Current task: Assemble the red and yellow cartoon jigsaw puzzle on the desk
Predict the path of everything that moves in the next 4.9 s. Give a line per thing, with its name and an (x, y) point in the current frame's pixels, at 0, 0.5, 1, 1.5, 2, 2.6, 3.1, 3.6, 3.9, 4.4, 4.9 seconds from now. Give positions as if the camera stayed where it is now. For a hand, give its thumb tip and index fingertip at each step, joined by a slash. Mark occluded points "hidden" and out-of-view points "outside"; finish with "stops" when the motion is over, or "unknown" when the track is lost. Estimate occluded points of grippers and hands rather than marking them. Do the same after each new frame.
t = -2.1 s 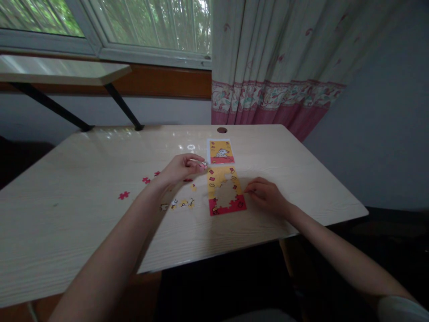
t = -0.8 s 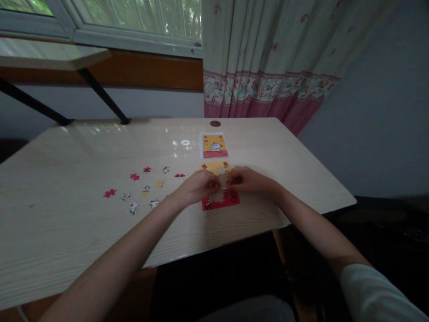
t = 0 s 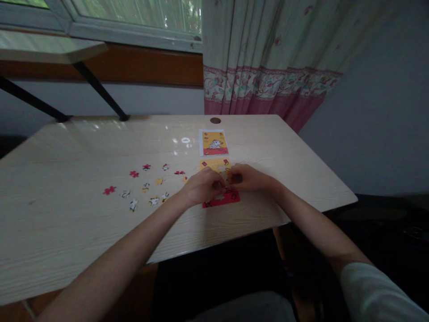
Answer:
solid red jigsaw piece: (110, 190) (110, 190) (110, 190) (110, 190) (110, 190) (110, 190) (110, 190) (112, 189) (109, 190) (109, 192) (161, 186)
left hand: (224, 191)/(224, 190) (220, 188)/(220, 186) (235, 208)/(237, 195) (238, 207)/(236, 197) (210, 213)/(214, 203) (207, 217)/(212, 209) (204, 214)/(211, 207) (111, 188)/(108, 190) (106, 192)/(104, 193) (107, 193)/(105, 194) (161, 188)/(161, 187)
right hand: (231, 188)/(232, 186) (231, 187)/(233, 185) (239, 188)/(234, 186) (240, 189)/(234, 187) (240, 191)/(234, 189) (236, 204)/(227, 197) (237, 203)/(227, 196) (237, 197)/(232, 193) (237, 196)/(232, 192) (237, 195)/(233, 192) (237, 191)/(234, 190)

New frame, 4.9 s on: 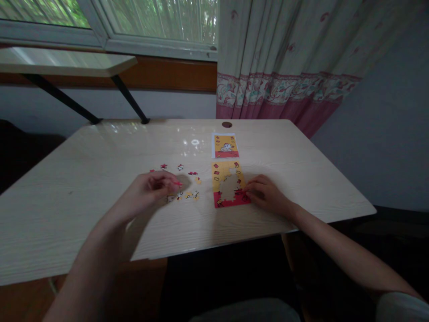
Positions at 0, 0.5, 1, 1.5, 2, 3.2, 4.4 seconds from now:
solid red jigsaw piece: (178, 184) (228, 189) (231, 193) hidden hidden (229, 198) (229, 198)
left hand: (177, 187)/(177, 186) (228, 191)/(230, 189) (229, 193)/(230, 195) (230, 194)/(229, 197) (226, 206)/(231, 202) (206, 195)/(211, 191) (152, 172)/(156, 172)
right hand: (247, 194)/(243, 193) (247, 194)/(244, 193) (247, 194)/(244, 193) (246, 195)/(243, 194) (244, 206)/(237, 199) (247, 195)/(243, 191) (247, 195)/(243, 193)

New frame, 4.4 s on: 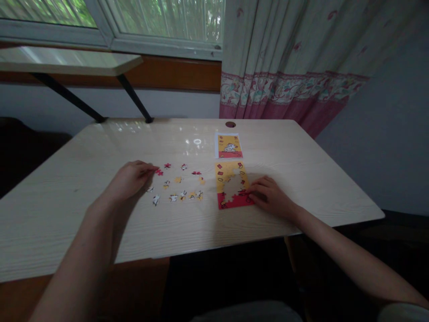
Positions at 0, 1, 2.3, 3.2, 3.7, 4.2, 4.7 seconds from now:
red and white jigsaw piece: (196, 173) (196, 173) (196, 174) (228, 188) (229, 195) stops
left hand: (156, 171)/(159, 171) (180, 167)/(180, 166) (194, 175)/(193, 177) (222, 188)/(224, 187) (216, 208)/(222, 203) (216, 209)/(225, 201) (216, 210)/(225, 200)
right hand: (251, 196)/(246, 194) (250, 196)/(246, 193) (250, 196)/(246, 194) (234, 189)/(236, 193) (234, 195)/(240, 199) (234, 197)/(239, 199) (233, 199)/(235, 197)

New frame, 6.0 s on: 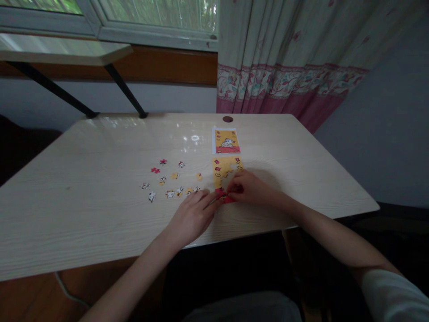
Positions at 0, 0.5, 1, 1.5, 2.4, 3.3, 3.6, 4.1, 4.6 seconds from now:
red and white jigsaw piece: (223, 194) (221, 190) (228, 180) (228, 179) (225, 195) stops
left hand: (213, 210)/(222, 203) (213, 209)/(223, 202) (222, 186)/(223, 185) (228, 181)/(227, 179) (213, 202)/(221, 197) (212, 206)/(222, 196) (212, 206)/(222, 196) (214, 209)/(221, 202) (214, 210)/(223, 203)
right hand: (231, 195)/(229, 195) (227, 191)/(229, 194) (229, 183)/(228, 181) (233, 182)/(230, 174) (232, 197)/(232, 196) (231, 196)/(230, 194) stops

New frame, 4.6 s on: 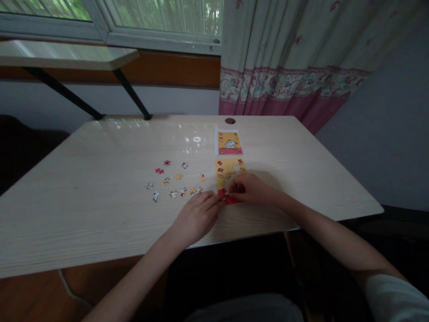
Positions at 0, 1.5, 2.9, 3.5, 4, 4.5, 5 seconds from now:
red and white jigsaw piece: (226, 194) (204, 165) hidden (204, 165) stops
solid red jigsaw piece: (160, 171) (160, 171) (227, 177) (233, 191) (229, 196) stops
left hand: (216, 211)/(226, 204) (197, 196)/(203, 193) (223, 177)/(225, 162) (218, 187)/(221, 185) (217, 202)/(224, 198) (217, 203)/(224, 198) (219, 204)/(225, 198)
right hand: (232, 195)/(232, 196) (208, 162)/(209, 163) (236, 179)/(232, 174) (235, 195)/(234, 192) (233, 199)/(232, 196) (233, 195)/(234, 197) (245, 184)/(244, 184)

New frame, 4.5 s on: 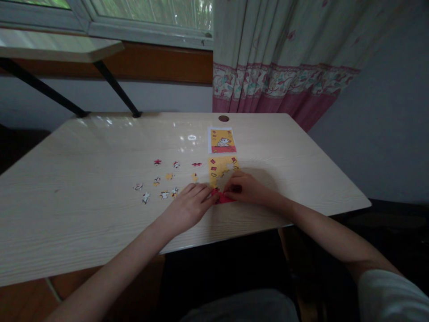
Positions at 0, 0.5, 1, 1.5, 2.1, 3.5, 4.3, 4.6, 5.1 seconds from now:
red and white jigsaw piece: (196, 164) (196, 164) (196, 164) (196, 164) (196, 164) (196, 164) (196, 164) (197, 164) (222, 172)
left hand: (210, 202)/(217, 197) (213, 204)/(219, 197) (213, 206)/(220, 197) (209, 206)/(216, 198) (208, 206)/(214, 199) (156, 163)/(158, 162) (190, 164)/(191, 163) (195, 165)/(196, 167) (218, 173)/(220, 169)
right hand: (227, 194)/(228, 195) (238, 182)/(238, 182) (236, 203)/(227, 195) (243, 193)/(237, 188) (242, 194)/(239, 190) (245, 185)/(244, 187) (245, 184)/(244, 186) (245, 184)/(244, 186) (241, 178)/(237, 178)

